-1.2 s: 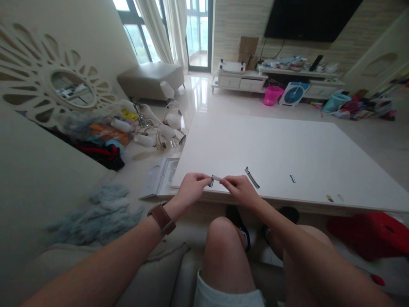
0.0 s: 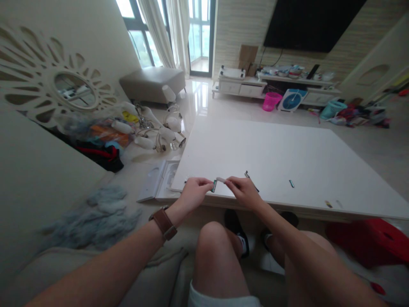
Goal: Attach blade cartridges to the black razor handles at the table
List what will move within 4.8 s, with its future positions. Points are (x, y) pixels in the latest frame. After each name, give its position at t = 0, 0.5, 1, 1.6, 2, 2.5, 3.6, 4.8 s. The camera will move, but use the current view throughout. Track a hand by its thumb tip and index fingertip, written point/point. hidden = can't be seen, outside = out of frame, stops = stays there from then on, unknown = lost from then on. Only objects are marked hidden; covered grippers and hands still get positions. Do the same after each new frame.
right hand: (225, 183)/(226, 190) (228, 181)/(229, 189) (224, 187)/(226, 195) (224, 186)/(227, 193) (226, 184)/(229, 192) (226, 182)/(230, 191) (225, 186)/(229, 194) (223, 190)/(228, 198)

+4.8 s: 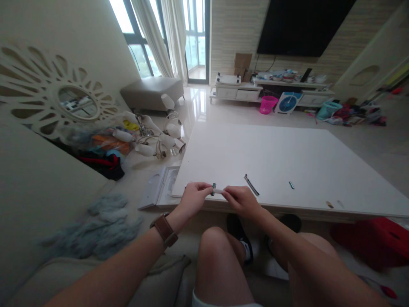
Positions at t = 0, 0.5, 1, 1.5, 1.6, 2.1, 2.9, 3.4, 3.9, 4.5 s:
white toothbrush: (224, 193) (220, 200) (223, 192) (224, 192) (223, 192) (223, 192) (223, 192) (222, 191) (222, 192) (225, 189)
right hand: (222, 194)/(227, 202) (218, 201)/(222, 208) (221, 191)/(225, 202) (222, 191)/(224, 202) (221, 192)/(222, 201) (221, 192)/(219, 199) (220, 192)/(219, 199) (221, 190)/(220, 198) (221, 192)/(227, 203) (223, 189)/(227, 199)

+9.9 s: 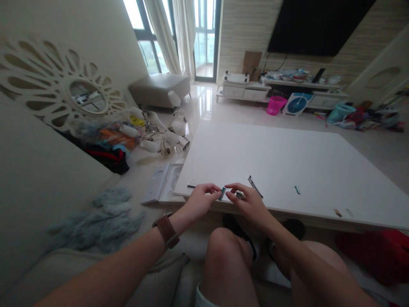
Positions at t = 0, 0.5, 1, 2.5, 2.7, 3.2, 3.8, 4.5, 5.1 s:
white toothbrush: (241, 196) (239, 208) (235, 200) (231, 195) (231, 195) (232, 193) (230, 193) (230, 195) (228, 197)
right hand: (227, 193)/(224, 190) (229, 200)/(225, 199) (229, 200)/(228, 188) (228, 196)/(226, 198) (228, 195)/(226, 199) (228, 194)/(227, 198) (227, 195)/(226, 200) (226, 196)/(225, 203) (225, 198)/(225, 206)

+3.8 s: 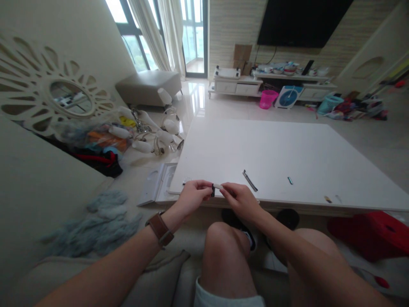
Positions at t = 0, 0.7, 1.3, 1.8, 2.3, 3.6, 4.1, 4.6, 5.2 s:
white toothbrush: (224, 188) (223, 190) (222, 192) (225, 189) (225, 191) (223, 199) (230, 207) (222, 197) (227, 182)
right hand: (221, 190)/(221, 196) (220, 191)/(220, 199) (219, 194)/(220, 201) (223, 191)/(222, 196) (221, 192)/(221, 199) (218, 200)/(223, 209) (216, 216)/(218, 219) (224, 201)/(222, 205) (227, 182)/(225, 182)

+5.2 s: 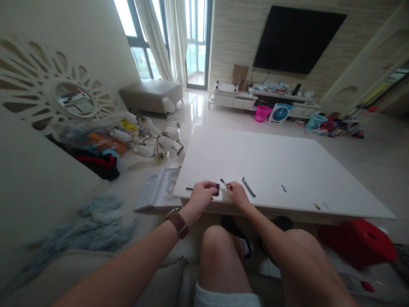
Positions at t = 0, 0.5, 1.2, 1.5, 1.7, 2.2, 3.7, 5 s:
black razor blade cartridge: (217, 189) (222, 194) (228, 202) (231, 204) (259, 182) (281, 185) (279, 185) hidden
left hand: (218, 190)/(220, 187) (223, 209)/(230, 209) (230, 202)/(228, 197) (232, 206)/(230, 202) (227, 204)/(227, 202) (224, 206)/(226, 208) (224, 208)/(228, 209) (219, 218)/(226, 217)
right hand: (227, 187)/(226, 187) (230, 182)/(229, 184) (233, 204)/(227, 201) (237, 208)/(231, 208) (261, 186)/(259, 187) (280, 188)/(281, 189) (280, 186)/(280, 186) (275, 181)/(275, 181)

